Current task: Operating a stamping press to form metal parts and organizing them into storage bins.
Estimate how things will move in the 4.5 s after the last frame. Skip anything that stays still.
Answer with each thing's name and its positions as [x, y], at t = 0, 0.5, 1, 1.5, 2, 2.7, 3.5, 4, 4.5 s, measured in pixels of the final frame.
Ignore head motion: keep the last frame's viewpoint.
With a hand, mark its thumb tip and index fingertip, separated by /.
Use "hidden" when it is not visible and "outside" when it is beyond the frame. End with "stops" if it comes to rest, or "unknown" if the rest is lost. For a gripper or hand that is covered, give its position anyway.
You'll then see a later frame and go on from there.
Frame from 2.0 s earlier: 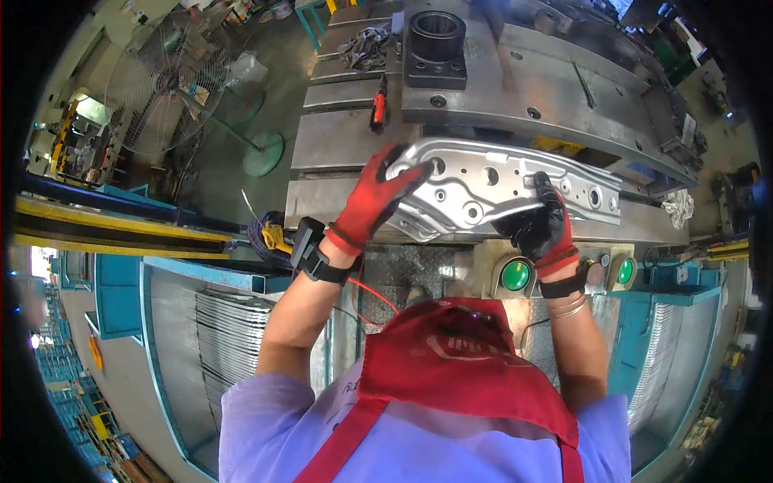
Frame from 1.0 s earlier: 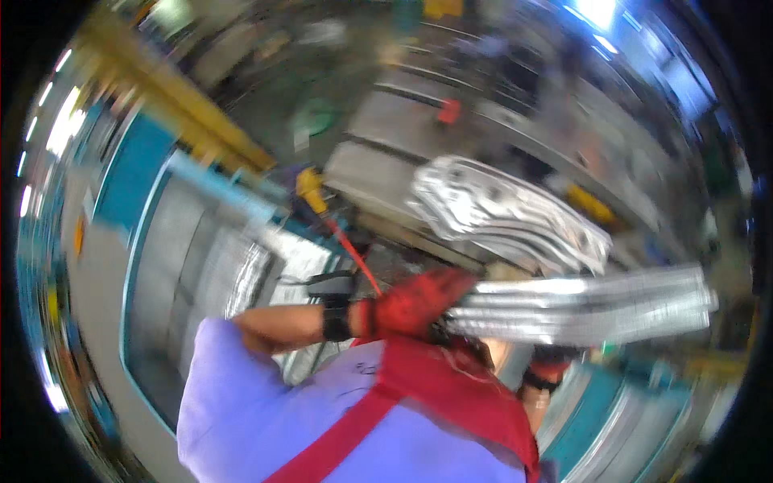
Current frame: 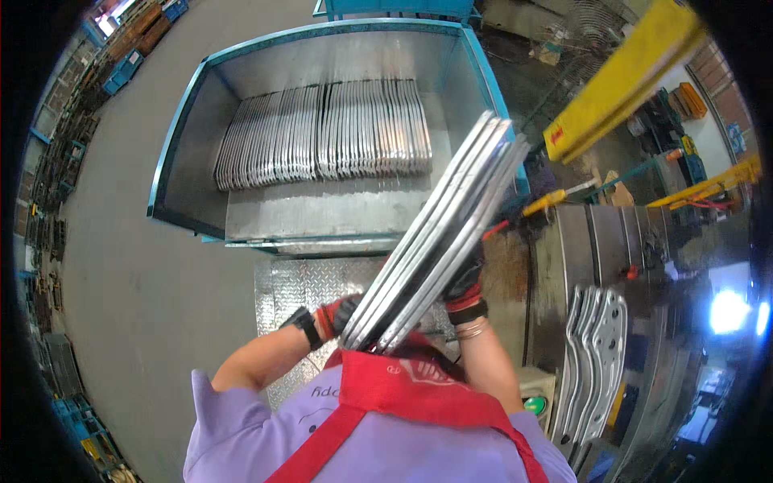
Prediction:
stack of stamped metal brackets: [437, 235] [420, 190] [439, 184] [439, 176] [443, 167] [439, 145] [432, 127] stops
left hand: [376, 304]/[392, 304] [401, 246]/[416, 245] [424, 228]/[441, 231] [426, 234]/[437, 245] [442, 222]/[457, 225] [436, 200]/[451, 201] [426, 178]/[440, 180] [399, 185]/[403, 185] [405, 179]/[405, 174]
right hand: [460, 248]/[445, 231] [442, 198]/[428, 195] [461, 225]/[451, 225] [449, 251]/[455, 237] [466, 246]/[461, 247] [453, 260]/[457, 259] [445, 243]/[451, 237] [432, 179]/[451, 183] [429, 167]/[451, 169]

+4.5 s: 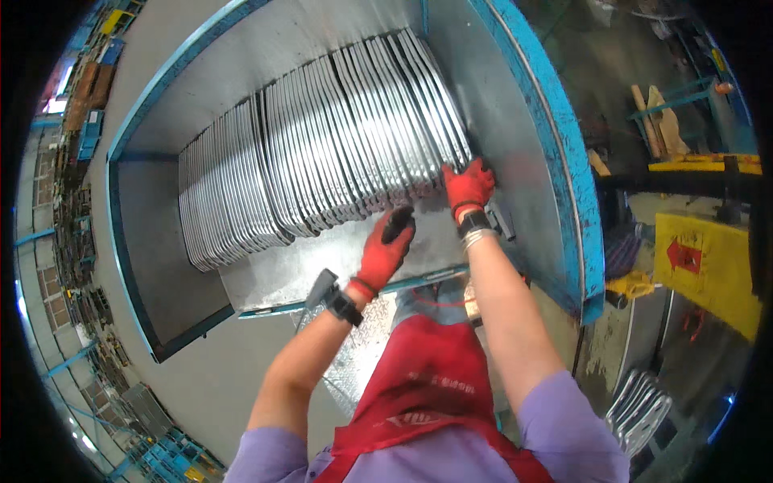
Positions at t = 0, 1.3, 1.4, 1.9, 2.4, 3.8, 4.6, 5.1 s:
stack of stamped metal brackets: [437, 103] [433, 102] [439, 106] [409, 118] [309, 179] hidden hidden hidden
left hand: [412, 227]/[411, 210] [457, 134]/[451, 113] [453, 148]/[449, 126] [448, 128]/[462, 115] [249, 300]/[243, 278] [253, 336]/[253, 329] [579, 361]/[595, 333] [654, 379]/[663, 355]
right hand: [445, 170]/[479, 162] [433, 151]/[461, 136] [432, 161]/[462, 148] [428, 195]/[453, 176] [390, 341]/[381, 309] [436, 379]/[450, 361] [542, 423]/[543, 407] [623, 418]/[621, 399]

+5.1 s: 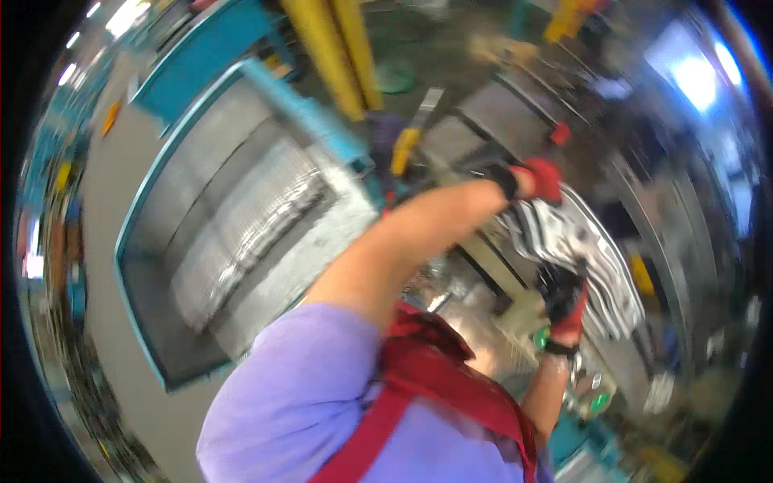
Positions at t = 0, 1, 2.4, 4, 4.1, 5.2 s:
small stack of stamped metal brackets: [586, 248] [587, 313] [270, 171] hidden hidden hidden
stack of stamped metal brackets: [565, 256] [565, 256] [565, 256] [565, 256] [565, 256] [568, 310]
left hand: [556, 205]/[553, 185] [537, 286]/[572, 267] [295, 226]/[285, 210] [436, 239]/[442, 221] [474, 223]/[481, 195] [506, 295]/[521, 278]
right hand: [576, 268]/[560, 256] [544, 305]/[537, 304] [339, 227]/[345, 187] [444, 285]/[449, 274] [468, 290]/[468, 278] unknown

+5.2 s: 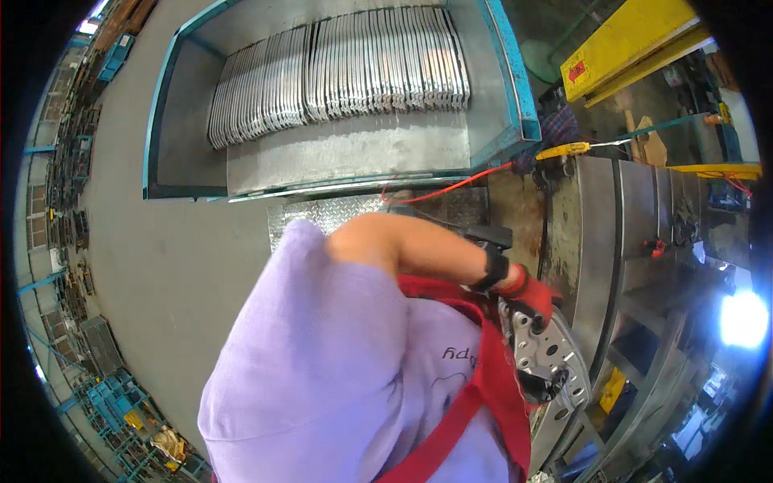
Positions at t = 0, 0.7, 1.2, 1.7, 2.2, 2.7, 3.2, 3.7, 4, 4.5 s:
stack of stamped metal brackets: [553, 380] [513, 289] [265, 153] [215, 131] [211, 101] [221, 96] [240, 89] [223, 97] stops
left hand: [522, 328]/[541, 325] [369, 311]/[406, 245] [190, 210]/[203, 185] [211, 194]/[217, 180] [200, 145]/[206, 130] [203, 143]/[208, 129] [225, 132]/[227, 120] [205, 139]/[209, 127] [205, 139]/[208, 130] [233, 165]/[236, 155]

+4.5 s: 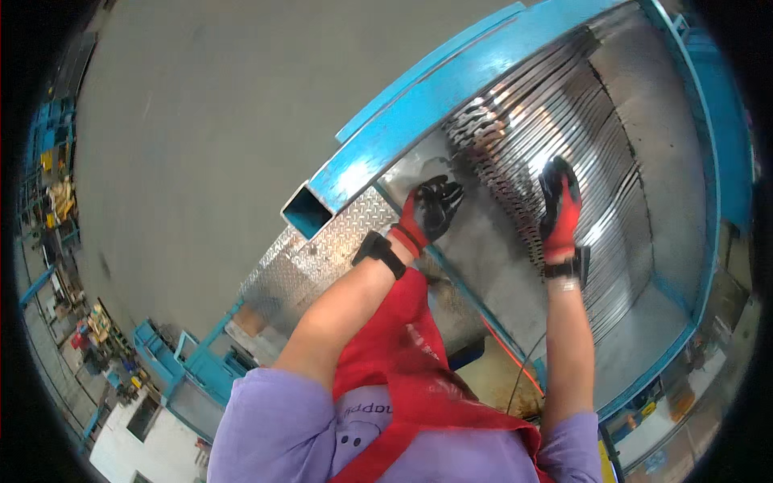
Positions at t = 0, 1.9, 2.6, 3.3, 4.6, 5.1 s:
left hand: [433, 184]/[449, 174] [458, 350]/[453, 344] [355, 389]/[355, 384] [283, 445]/[280, 440] [287, 416]/[292, 415] [295, 418]/[290, 417]
right hand: [563, 177]/[560, 162] [315, 371]/[311, 362] [249, 335]/[252, 331] [233, 393]/[234, 390] [243, 391]/[241, 387] [241, 390]/[240, 386]

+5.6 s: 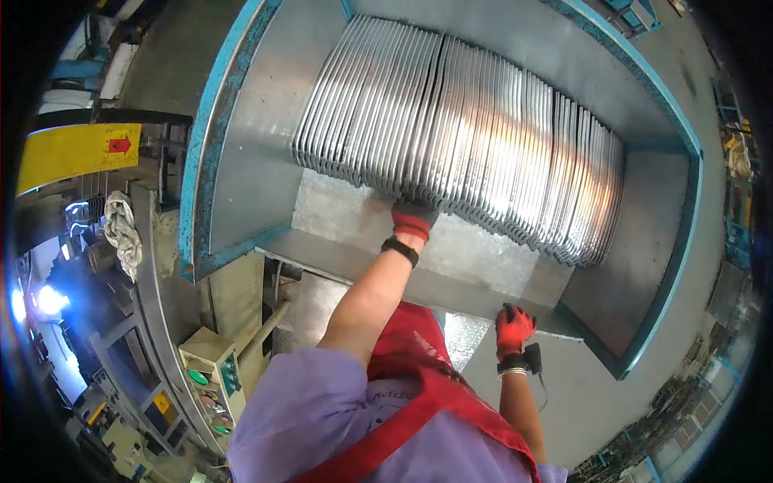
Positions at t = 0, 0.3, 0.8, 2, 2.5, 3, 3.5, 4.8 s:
stack of unpierced metal brackets: [442, 123] [442, 123] [419, 108] [353, 161] [337, 346] [443, 310] [443, 445] [160, 471]
left hand: [408, 188]/[418, 174] [411, 188]/[419, 177] [418, 186]/[426, 180] [445, 187]/[440, 207] [416, 252]/[439, 250] [430, 313]/[437, 287] [428, 307]/[406, 255] [199, 433]/[178, 413]
right hand: [503, 315]/[508, 309] [502, 317]/[508, 310] [428, 171]/[484, 151] [452, 162]/[475, 170] [455, 230]/[440, 221] [445, 223]/[415, 226] [447, 234]/[414, 225] [186, 378]/[186, 375]

